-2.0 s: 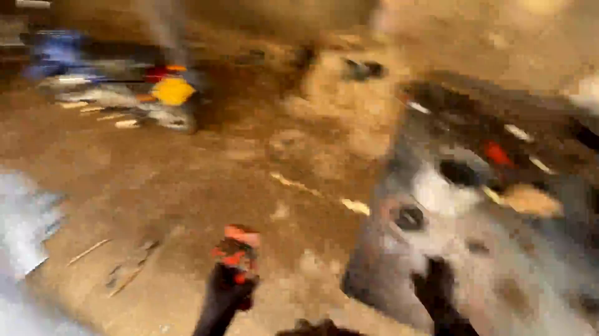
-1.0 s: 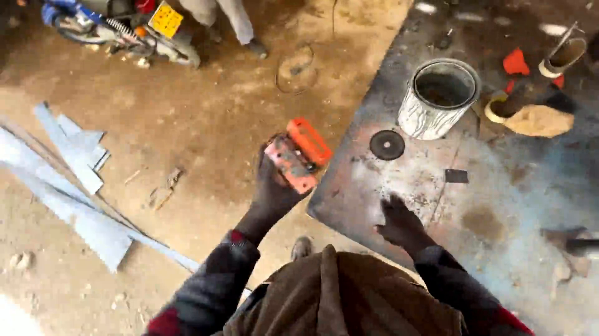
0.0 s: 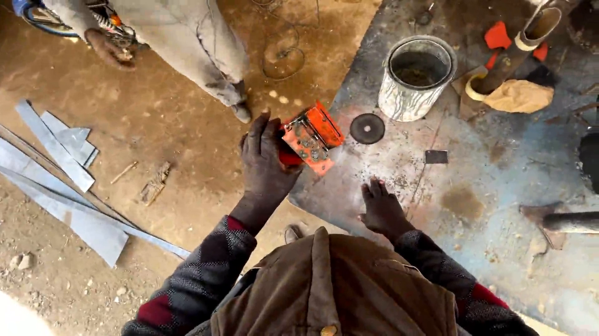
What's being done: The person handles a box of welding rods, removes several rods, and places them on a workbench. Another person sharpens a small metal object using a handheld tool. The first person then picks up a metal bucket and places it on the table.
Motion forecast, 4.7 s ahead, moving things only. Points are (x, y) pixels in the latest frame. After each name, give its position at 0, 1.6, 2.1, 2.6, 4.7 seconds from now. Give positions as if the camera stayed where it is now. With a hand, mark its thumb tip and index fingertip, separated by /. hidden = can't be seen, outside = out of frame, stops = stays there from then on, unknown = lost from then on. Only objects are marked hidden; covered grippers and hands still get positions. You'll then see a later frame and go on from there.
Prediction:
orange metal tool: (309, 140) (279, 190) (296, 187) (321, 191) (357, 202)
left hand: (296, 160)/(280, 120) (290, 222)/(273, 188) (215, 93)/(226, 75) (267, 73)/(291, 110) (330, 203)/(334, 187)
right hand: (358, 215)/(364, 185) (368, 217)/(371, 197) (417, 223)/(436, 202) outside (445, 255)/(484, 222)

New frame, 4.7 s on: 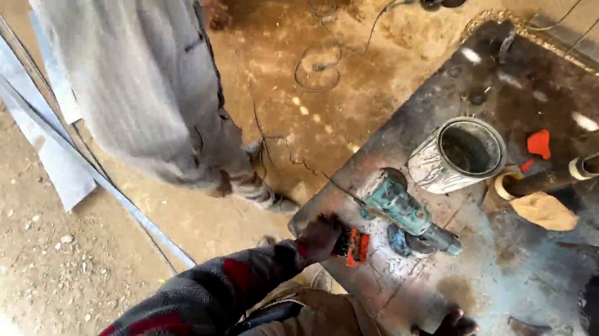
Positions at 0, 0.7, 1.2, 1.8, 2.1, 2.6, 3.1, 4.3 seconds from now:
orange metal tool: (352, 246) (385, 261) (335, 238) (335, 235) (331, 233) (326, 226) stops
left hand: (328, 240)/(337, 225) (363, 252)/(371, 240) (326, 249)/(333, 229) (313, 253)/(325, 220) (307, 250)/(323, 216) outside outside outside
right hand: (414, 325)/(463, 308) outside (392, 322)/(449, 308) (404, 330)/(436, 315) outside outside outside outside

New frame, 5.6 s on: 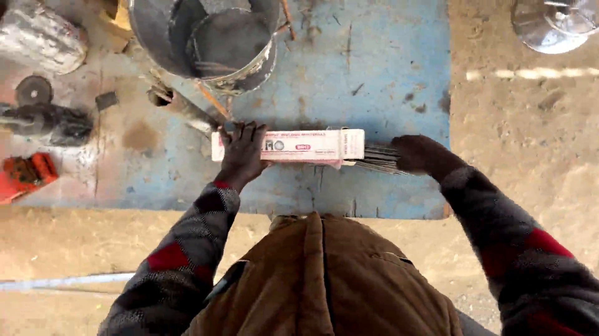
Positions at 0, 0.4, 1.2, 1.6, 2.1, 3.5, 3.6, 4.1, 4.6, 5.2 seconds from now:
bundle of welding rods: (382, 157) (386, 162) (411, 159) (422, 165) (431, 135) (89, 41) (182, 26) (199, 89) outside outside
left hand: (269, 164)/(263, 128) (269, 164)/(264, 128) (350, 182)/(345, 148) (397, 196)/(418, 148) (368, 175)/(355, 176) (155, 153)/(150, 150) (144, 167)/(125, 136) outside/(77, 130) (85, 155)/(116, 151) (125, 160)/(117, 154)
right hand: (398, 162)/(390, 148) (413, 179)/(413, 167) (441, 198)/(452, 194) (471, 186)/(471, 181) (413, 208)/(386, 147) outside outside (153, 26)/(138, 65) outside outside

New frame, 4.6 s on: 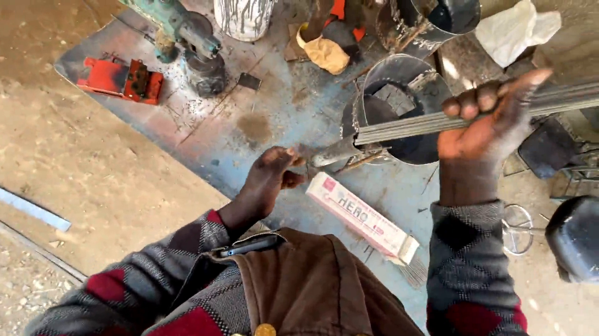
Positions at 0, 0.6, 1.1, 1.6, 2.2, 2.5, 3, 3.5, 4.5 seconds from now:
bundle of welding rods: (473, 116) (467, 109) (469, 105) (381, 143) stops
a few thin welding rods: (422, 262) (422, 262) (422, 262) (422, 262) (422, 262) (422, 262) (415, 258) (416, 249) (351, 260)
left hand: (291, 149)/(297, 156) (302, 168)/(293, 157) (372, 158)/(373, 134) (361, 171)/(361, 124) (350, 163)/(344, 141) (325, 190)/(315, 180) (382, 254)/(375, 238) (382, 269)/(372, 251) (393, 286)/(392, 287)
right hand: (547, 83)/(499, 102) (462, 88)/(459, 95) (445, 95)/(440, 103) (449, 144)/(449, 115) (387, 278)/(392, 274) (420, 281)/(434, 269) (423, 267)/(422, 266) (450, 298)/(452, 295) (408, 265)/(410, 256)

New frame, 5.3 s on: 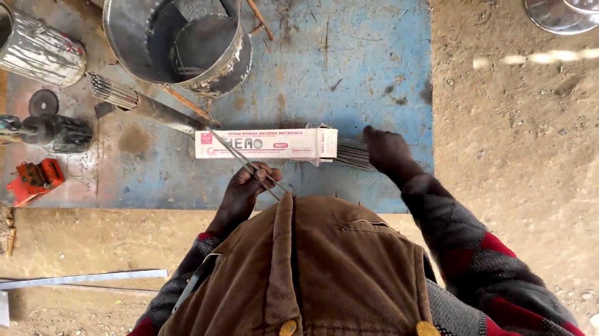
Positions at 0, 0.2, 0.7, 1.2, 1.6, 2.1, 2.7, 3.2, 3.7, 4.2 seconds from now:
orange metal tool: (36, 181) (36, 181) (36, 181) (36, 181) (36, 181) (36, 181) (33, 181) (52, 175) (286, 122) (377, 89)
a few thin welding rods: (248, 164) (221, 159) (297, 91) (349, 89) (306, 96) (295, 150) (290, 160) (232, 176) (342, 166) (411, 123)
left hand: (261, 171)/(271, 173) (229, 158)/(241, 170) (302, 99)/(327, 86) (372, 87)/(358, 87) (267, 73)/(278, 90) (225, 168)/(240, 164) (44, 199)/(3, 176) (63, 188)/(60, 172) (270, 140)/(267, 107) (365, 109)/(365, 80)
right hand: (368, 143)/(369, 143) (418, 155)/(418, 154) (337, 140)/(327, 150) (317, 114)/(320, 108) (350, 121)/(360, 111) (311, 157)/(288, 156) (303, 154)/(302, 148) (237, 174)/(246, 177) (335, 181)/(336, 188) (414, 141)/(413, 128)

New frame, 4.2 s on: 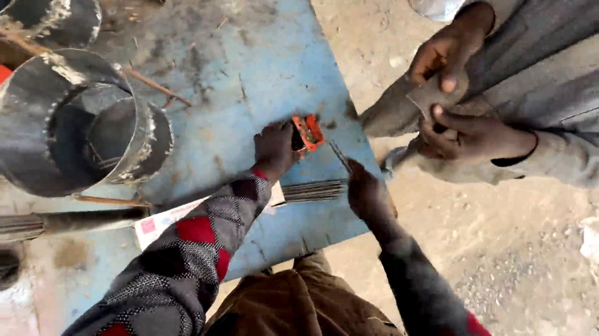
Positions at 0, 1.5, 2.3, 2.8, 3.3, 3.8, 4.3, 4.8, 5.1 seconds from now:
orange metal tool: (304, 133) (302, 105) (302, 105) (302, 105) hidden hidden hidden hidden hidden
white welding rod box: (192, 218) (192, 218) (208, 218) (182, 275) (31, 316) (0, 305) outside outside outside
bundle of welding rods: (314, 191) (314, 191) (314, 191) (306, 211) (140, 222) outside outside outside outside
left hand: (299, 156)/(290, 129) (89, 319)/(94, 304) (222, 233)/(210, 201) (188, 290)/(170, 254) (75, 310)/(35, 293) (75, 283)/(33, 273) outside outside outside
right hand: (351, 174)/(347, 161) outside (302, 222)/(313, 214) (289, 200)/(282, 222) (6, 239)/(62, 267) outside outside outside outside

